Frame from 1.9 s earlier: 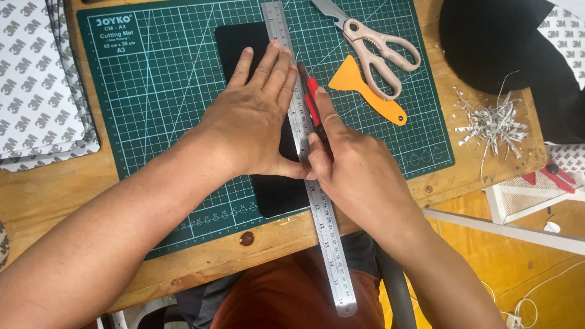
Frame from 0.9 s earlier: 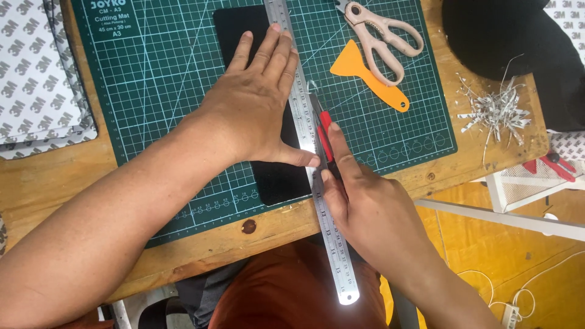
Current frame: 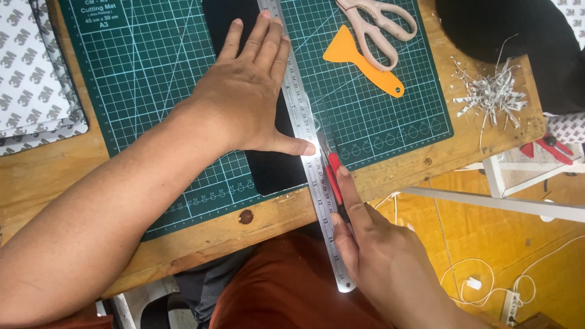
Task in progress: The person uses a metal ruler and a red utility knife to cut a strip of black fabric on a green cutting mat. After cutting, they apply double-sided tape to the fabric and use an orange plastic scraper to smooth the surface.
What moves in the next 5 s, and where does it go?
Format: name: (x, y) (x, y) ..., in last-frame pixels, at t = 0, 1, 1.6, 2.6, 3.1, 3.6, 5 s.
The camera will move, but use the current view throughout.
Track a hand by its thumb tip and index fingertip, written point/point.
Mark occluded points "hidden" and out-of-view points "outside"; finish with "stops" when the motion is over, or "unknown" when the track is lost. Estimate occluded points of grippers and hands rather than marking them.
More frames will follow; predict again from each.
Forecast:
metal ruler: (304, 133) (308, 136) (296, 133) (290, 129) (295, 125) (299, 126) (303, 125)
red utility knife: (336, 181) (349, 226) (432, 126) (423, 138) (397, 154) (393, 151) (388, 153)
left hand: (313, 157)/(290, 38) (310, 156)/(289, 37) (299, 151)/(280, 28) (294, 142)/(280, 58) (312, 154)/(289, 63) (316, 159)/(296, 60) (323, 170)/(296, 63)
right hand: (336, 225)/(343, 172) (351, 273)/(363, 222) (442, 147)/(449, 139) (430, 168)/(439, 148) (402, 183)/(406, 159) (399, 182)/(403, 158) (393, 183)/(400, 151)

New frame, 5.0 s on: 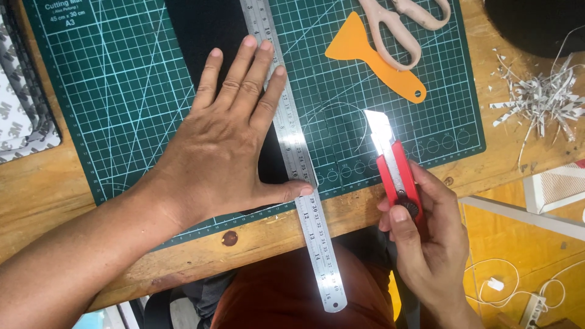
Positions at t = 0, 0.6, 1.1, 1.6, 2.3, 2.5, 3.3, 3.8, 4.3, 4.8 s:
red utility knife: (396, 174) (397, 180) (373, 194) (338, 197) (327, 188) (327, 188) (323, 185) (330, 206) (338, 222) (410, 255)
right hand: (397, 212)/(412, 172) (394, 222)/(411, 195) (371, 241)/(388, 178) (338, 245)/(347, 183) (324, 237)/(333, 176) (322, 237)/(332, 178) (321, 250)/(322, 194) (325, 278)/(330, 220) (336, 291)/(338, 235) (431, 304)/(420, 237)

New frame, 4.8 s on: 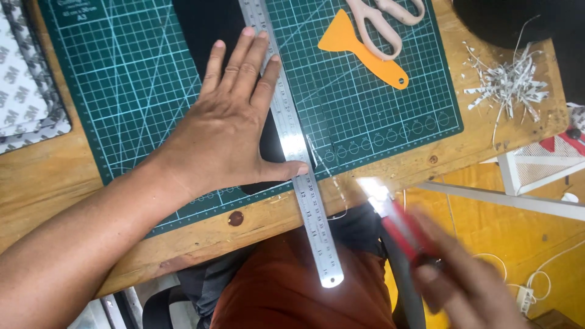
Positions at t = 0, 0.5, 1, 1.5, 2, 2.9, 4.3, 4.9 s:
metal ruler: (288, 126) (277, 122) (278, 124) (275, 124) (278, 122) (284, 124) (291, 124) (290, 125)
red utility knife: (404, 233) (431, 105) (436, 107) (436, 107) (436, 107) (438, 102) (370, 194) (344, 191)
thin curled white trimming: (340, 192) (340, 192) (338, 213) (426, 166) hidden hidden hidden hidden
left hand: (308, 174)/(280, 55) (295, 167)/(267, 47) (299, 165)/(269, 46) (296, 165)/(276, 55) (299, 169)/(275, 74) (294, 176)/(288, 73) (312, 177)/(287, 76) (311, 179)/(288, 76)
right hand: (426, 270)/(412, 212) (424, 127)/(444, 106) (343, 221)/(351, 223) (457, 172)/(449, 168) (525, 89)/(532, 66) (442, 121)/(469, 107) (372, 235)/(379, 179) (342, 232)/(350, 175)

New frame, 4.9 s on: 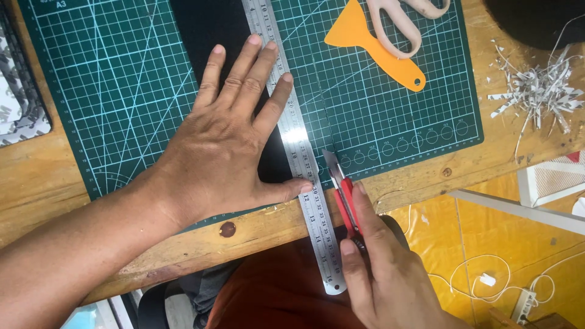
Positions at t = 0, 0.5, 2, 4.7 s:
metal ruler: (292, 131) (293, 130) (292, 130) (287, 119)
red utility knife: (348, 206) (334, 194) (328, 195) (517, 83)
left hand: (313, 191)/(291, 75) (313, 189)/(292, 74) (312, 191)/(291, 73) (311, 145)/(319, 102)
right hand: (344, 249)/(356, 186) (332, 240)/(345, 179) (326, 256)/(332, 198) unknown

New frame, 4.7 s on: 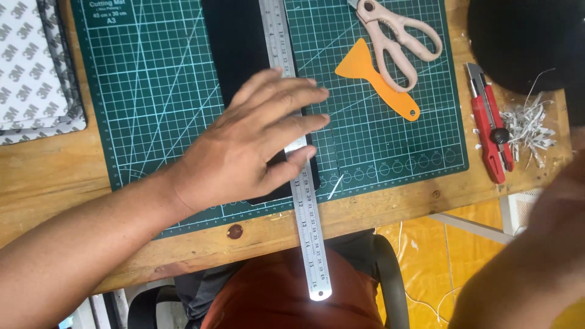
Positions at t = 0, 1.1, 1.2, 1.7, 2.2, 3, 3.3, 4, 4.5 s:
long white trimming strip: hidden (274, 72) (301, 105) (322, 155) (514, 125) (529, 118) (556, 115) hidden hidden
left hand: (316, 159)/(326, 122) (300, 130)/(306, 134) (305, 148)/(310, 149) (314, 174)/(312, 178) (311, 154)/(324, 140) (305, 143)/(313, 133) (306, 143)/(313, 134) (306, 143)/(311, 135) (304, 143)/(308, 137)

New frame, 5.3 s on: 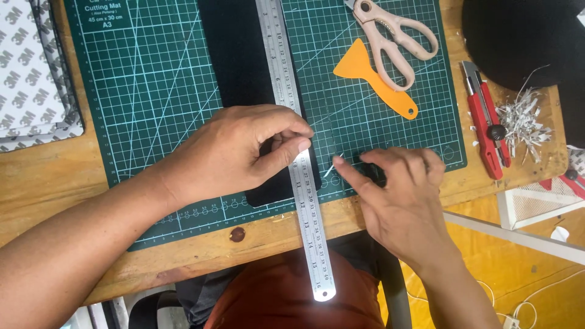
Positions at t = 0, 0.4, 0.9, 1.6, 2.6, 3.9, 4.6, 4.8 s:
metal ruler: (294, 139) (294, 139) (294, 139) (294, 139) (297, 144) (315, 156) (303, 152) (305, 152)
black fabric strip: (258, 98) (258, 98) (258, 98) (258, 98) (258, 98) (191, 169) (196, 151) (197, 151)
short white sliver: (330, 169) (373, 154) hidden hidden hidden hidden hidden hidden
left hand: (306, 148)/(309, 143) (307, 147)/(309, 143) (307, 149)/(310, 142) (305, 145)/(309, 140) (280, 124)/(286, 120) (297, 159)/(285, 121) (293, 132)/(288, 97) (298, 146)/(291, 98)
right hand: (366, 183)/(339, 159) (393, 174)/(379, 149) (572, 132)/(554, 133) (552, 129)/(539, 124) (307, 285)/(331, 223) (355, 283)/(368, 227) (333, 284)/(342, 230) (333, 284)/(340, 231)

